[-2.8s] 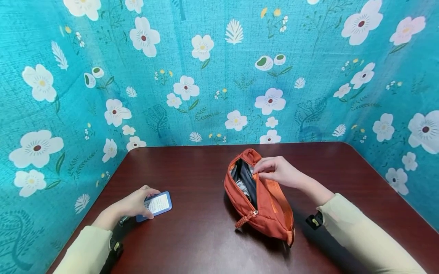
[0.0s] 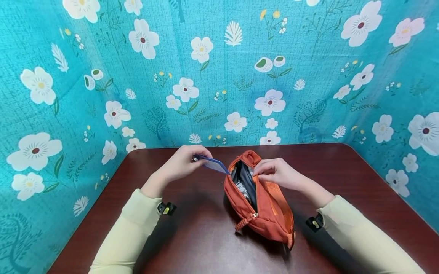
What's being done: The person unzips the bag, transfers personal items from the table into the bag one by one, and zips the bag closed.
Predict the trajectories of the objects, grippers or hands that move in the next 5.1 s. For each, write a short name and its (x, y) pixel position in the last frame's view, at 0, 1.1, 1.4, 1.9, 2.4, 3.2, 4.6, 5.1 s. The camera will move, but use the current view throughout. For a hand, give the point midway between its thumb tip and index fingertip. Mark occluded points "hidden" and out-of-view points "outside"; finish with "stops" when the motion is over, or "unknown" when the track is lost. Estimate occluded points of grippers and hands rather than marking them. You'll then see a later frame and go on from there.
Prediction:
blue ID card holder: (214, 165) (241, 173) (242, 178) (245, 191) (246, 194) (246, 195) (247, 196) (241, 190)
left hand: (213, 163) (240, 168) (242, 173) (247, 183) (247, 187) (248, 188) (249, 192) (248, 208)

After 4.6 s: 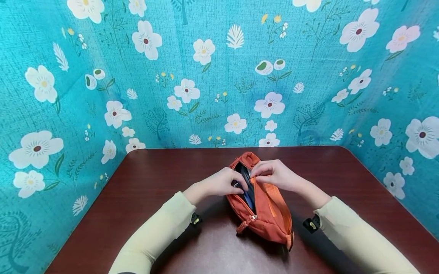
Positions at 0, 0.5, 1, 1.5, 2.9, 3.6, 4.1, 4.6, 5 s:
left hand: (249, 192) (248, 208) (256, 222) (255, 217) (257, 211) (253, 209) (252, 204) (254, 206) (254, 207)
right hand: (257, 179) (256, 177) (257, 177) (257, 178) (261, 217) (264, 218) (266, 215) (263, 215) (261, 216)

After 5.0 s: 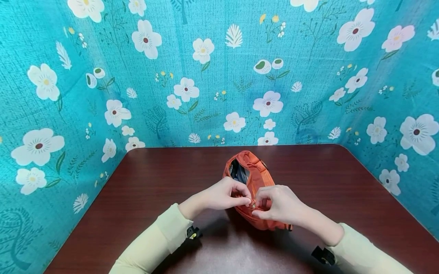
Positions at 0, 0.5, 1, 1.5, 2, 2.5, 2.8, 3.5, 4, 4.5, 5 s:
left hand: (253, 204) (243, 188) (235, 159) (237, 150) (237, 153) (235, 156) (238, 155) (239, 162) (231, 166) (222, 175) (216, 181)
right hand: (260, 213) (260, 215) (262, 218) (262, 219) (264, 219) (264, 220) (264, 219) (267, 217) (280, 210) (286, 202) (284, 192)

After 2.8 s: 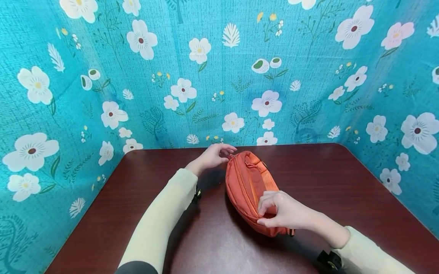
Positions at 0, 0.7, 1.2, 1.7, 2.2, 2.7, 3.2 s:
orange zippered waist bag: (253, 194) (253, 194) (253, 192) (250, 192) (245, 192) stops
left hand: (237, 156) (238, 163) (229, 168) (221, 176) (215, 183) (213, 188) (212, 186)
right hand: (263, 222) (266, 220) (280, 212) (286, 204) (284, 194) (282, 185) (278, 178)

